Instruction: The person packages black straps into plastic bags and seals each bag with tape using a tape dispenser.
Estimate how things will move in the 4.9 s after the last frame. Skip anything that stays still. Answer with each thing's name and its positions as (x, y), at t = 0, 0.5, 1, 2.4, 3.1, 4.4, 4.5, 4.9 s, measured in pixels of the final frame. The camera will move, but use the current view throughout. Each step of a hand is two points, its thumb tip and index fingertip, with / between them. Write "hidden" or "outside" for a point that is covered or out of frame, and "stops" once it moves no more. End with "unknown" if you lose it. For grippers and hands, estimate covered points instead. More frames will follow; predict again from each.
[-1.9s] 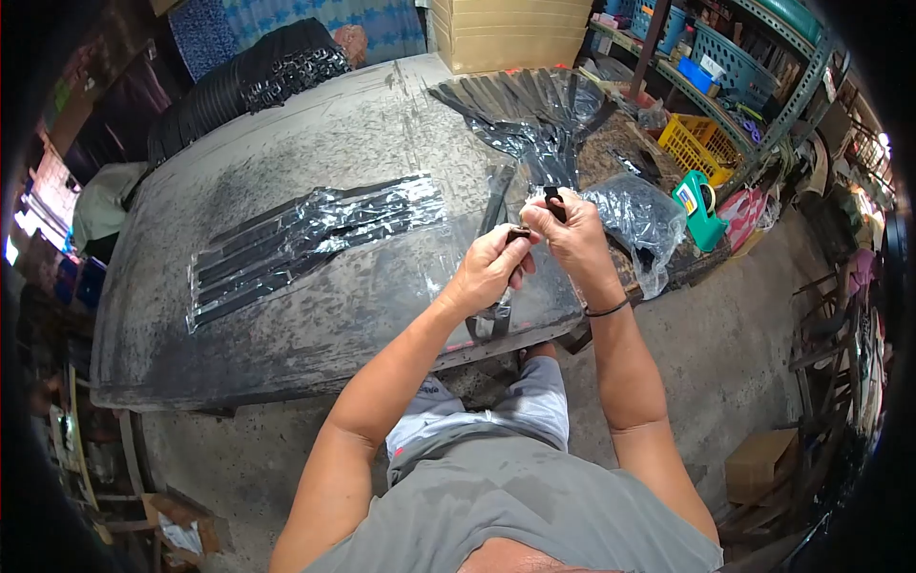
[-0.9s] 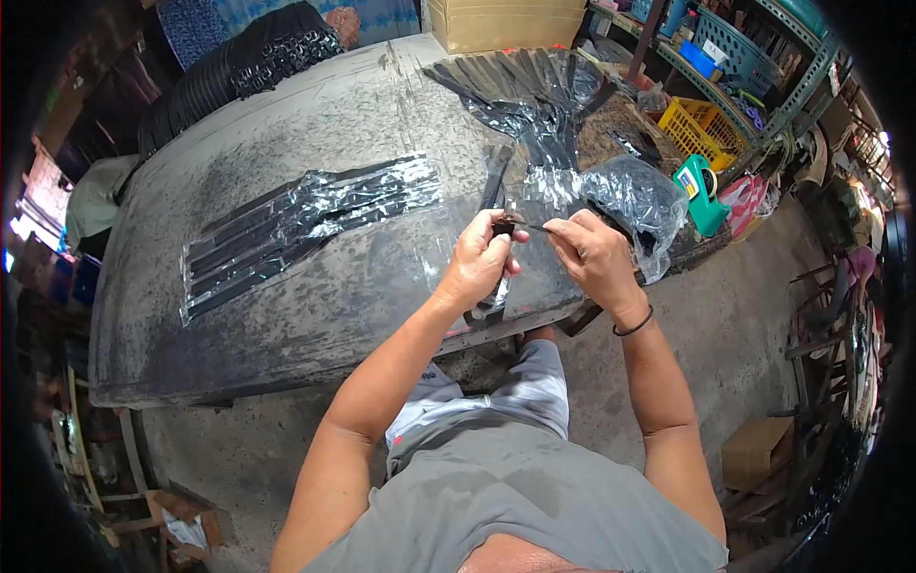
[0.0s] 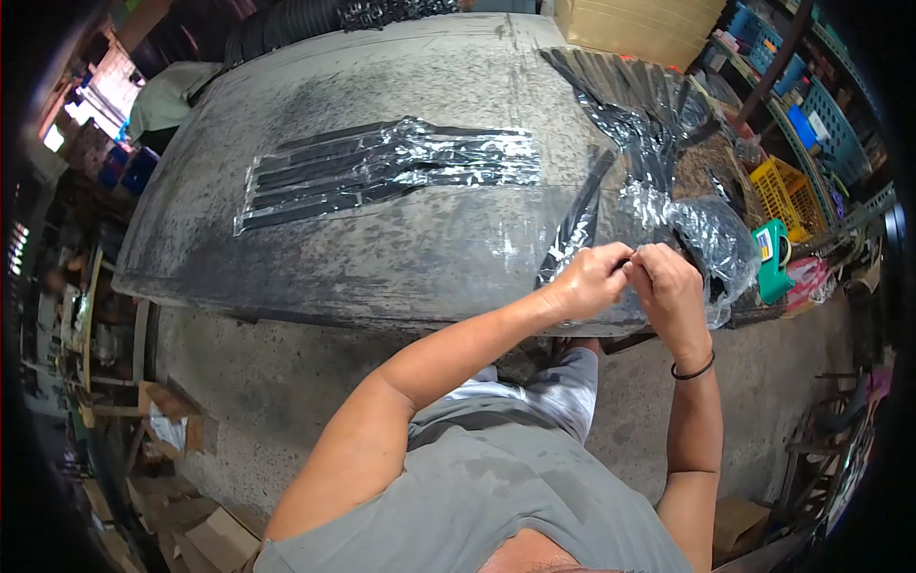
black strap in clear plastic sleeve: (575, 236) (591, 238) (612, 236) (619, 235) (612, 240) (650, 353) (658, 351) (718, 300)
small black strap tab: hidden hidden (633, 281) (641, 295) (644, 297) (674, 273) (679, 281) (802, 257)
left hand: (625, 270)/(631, 264) (623, 296)/(622, 297) (613, 300)/(617, 284) (615, 294)/(614, 274) (617, 302)/(619, 286) (661, 274)/(670, 292) (660, 265)/(677, 293) (634, 357)/(650, 332)
right hand: (637, 265)/(644, 265) (637, 272)/(609, 291) (654, 266)/(632, 287) (639, 281)/(629, 299) (640, 292)/(637, 302) (677, 301)/(683, 277) (666, 308)/(679, 282) (805, 257)/(811, 247)

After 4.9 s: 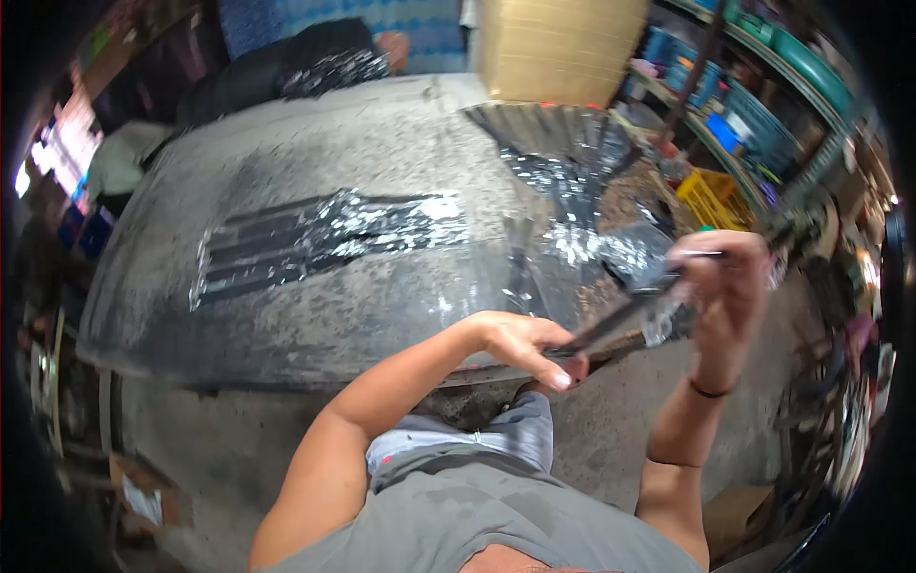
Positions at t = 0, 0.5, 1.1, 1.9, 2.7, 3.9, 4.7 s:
black strap in clear plastic sleeve: (615, 318) (589, 121) (340, 160) (318, 200) (319, 209) hidden hidden
left hand: (563, 383)/(579, 359) (535, 358)/(603, 348) (272, 284)/(281, 285) (242, 227)/(245, 215) (298, 339)/(286, 307) (479, 309)/(465, 289) (583, 223)/(584, 225)

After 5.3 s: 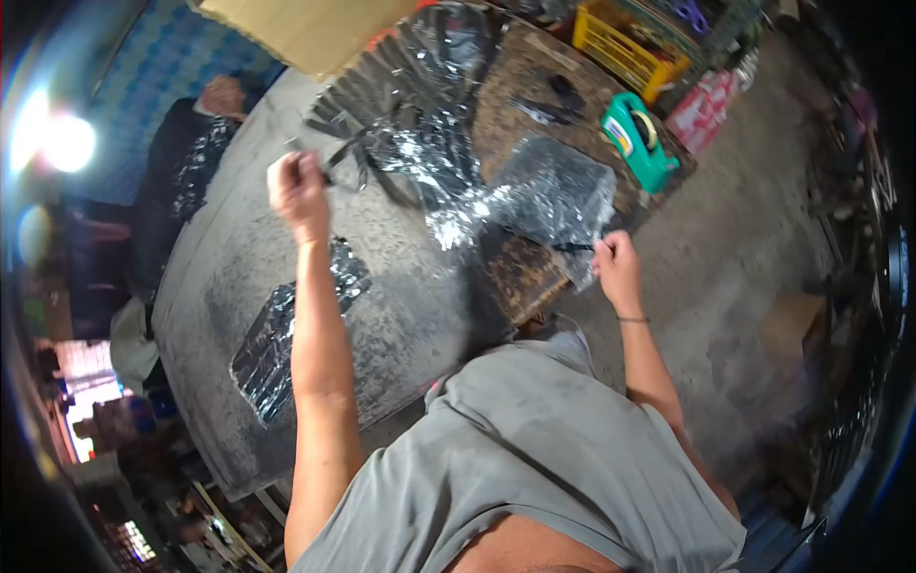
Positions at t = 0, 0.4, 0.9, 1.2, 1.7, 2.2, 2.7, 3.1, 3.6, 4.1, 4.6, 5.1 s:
black strap in clear plastic sleeve: (351, 158) (382, 262) (331, 306) (304, 326) (326, 331) (316, 331) (319, 333) (319, 343) (309, 346) (322, 336) (318, 340) (297, 345)
small black strap tab: (584, 246) (596, 231) (416, 301) (317, 338) hidden hidden hidden hidden hidden (291, 274) (283, 320) hidden
left hand: (309, 153)/(304, 156) (329, 242)/(318, 244) (304, 290)/(305, 277) (247, 305)/(253, 282) (296, 299)/(297, 288) (281, 302)/(292, 296) (309, 316)/(310, 318) (323, 324)/(321, 323) (292, 305)/(307, 291) (302, 298)/(311, 283) (306, 306)/(299, 277) (316, 318)/(325, 300)
right hand: (598, 241)/(604, 248) (621, 248)/(611, 236) (355, 308)/(356, 299) (320, 333)/(330, 335) (322, 318)/(330, 321) (314, 319)/(322, 324) (328, 288)/(340, 293) (276, 297)/(287, 297) (271, 290)/(279, 287) (306, 281)/(292, 258) (304, 323)/(288, 320) (295, 331)/(286, 320)

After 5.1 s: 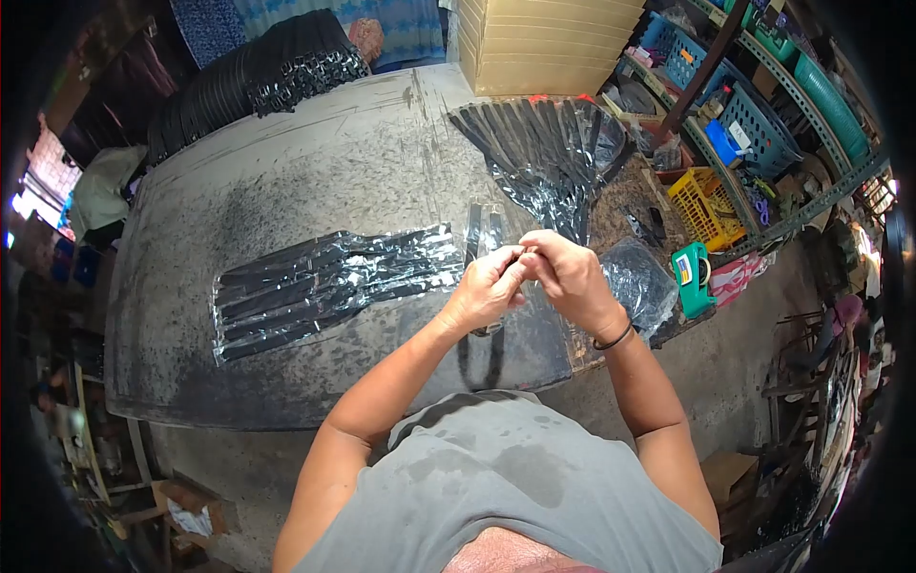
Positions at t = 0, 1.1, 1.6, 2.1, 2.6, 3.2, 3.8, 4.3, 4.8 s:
black strap in clear plastic sleeve: (484, 279) (488, 267) (489, 274) (483, 271) (486, 267) (491, 287) (500, 309) (594, 321) (608, 315)
small black strap tab: hidden (527, 277) (537, 254) (539, 277) (539, 273) (549, 254) (530, 258) (645, 291) hidden
left hand: (529, 265)/(534, 256) (517, 290)/(525, 293) (524, 285)/(513, 262) (519, 300)/(512, 286) (517, 286)/(511, 273) (516, 308)/(518, 303) (525, 263)/(537, 269) (544, 388)/(553, 382) (516, 414)/(550, 405)
right hand: (530, 260)/(532, 245) (531, 261)/(530, 282) (540, 235)/(539, 256) (533, 273)/(539, 279) (536, 270)/(543, 279) (543, 248)/(557, 259) (531, 233)/(536, 234) (663, 277)/(660, 275) (773, 129)/(781, 99)

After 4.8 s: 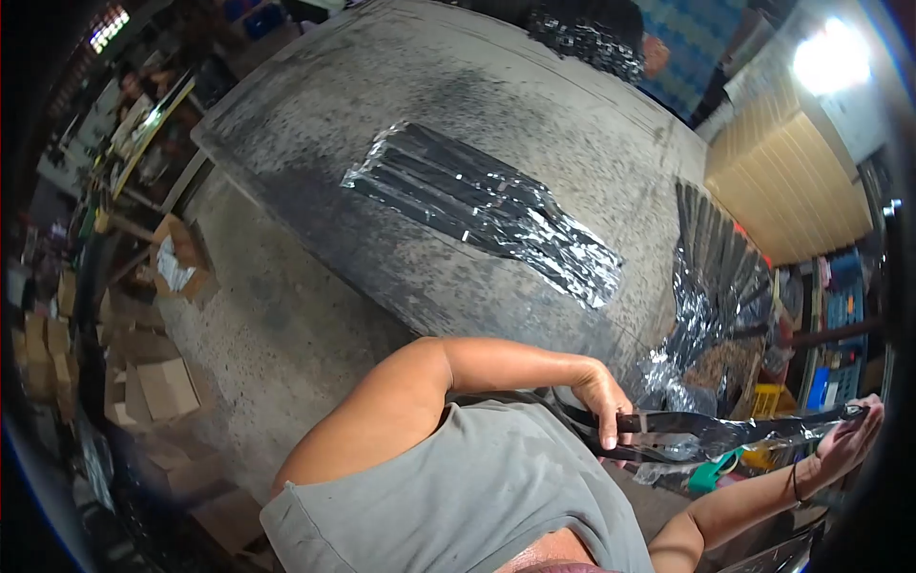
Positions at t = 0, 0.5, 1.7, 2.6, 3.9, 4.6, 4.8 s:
black strap in clear plastic sleeve: (701, 434) (651, 357) (510, 190) (518, 194) hidden hidden hidden
left hand: (606, 451)/(616, 462) (488, 373)/(505, 375) (409, 143)/(414, 128) (344, 222)/(330, 205) (673, 366)/(679, 362) (682, 355)/(684, 357) (686, 352)/(687, 355)

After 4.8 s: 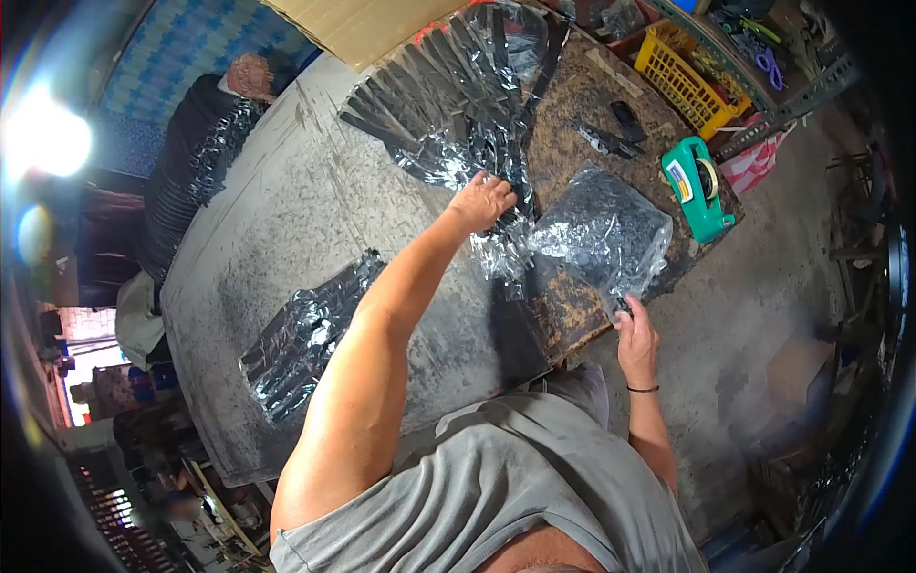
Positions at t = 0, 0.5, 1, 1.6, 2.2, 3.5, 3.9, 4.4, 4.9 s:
black strap in clear plastic sleeve: (501, 179) (489, 198) (414, 285) (354, 360) (373, 346) (400, 391) (404, 425) (361, 374) (359, 376)
small black strap tab: hidden (632, 315) (591, 349) hidden hidden hidden hidden (394, 397) (345, 402)
left hand: (496, 206)/(506, 201) (470, 204)/(465, 193) (411, 306)/(398, 293) (308, 341)/(311, 318) (366, 344)/(368, 333) (401, 383)/(398, 377) (399, 392)/(416, 386) (351, 351)/(359, 336) (365, 366)/(365, 340)
right hand: (624, 314)/(627, 296) (648, 324)/(640, 324) (596, 354)/(589, 342) (377, 365)/(383, 358) (381, 344)/(384, 338) (357, 395)/(367, 376) (382, 412)/(385, 399) (386, 400)/(381, 381) (357, 411)/(359, 403)

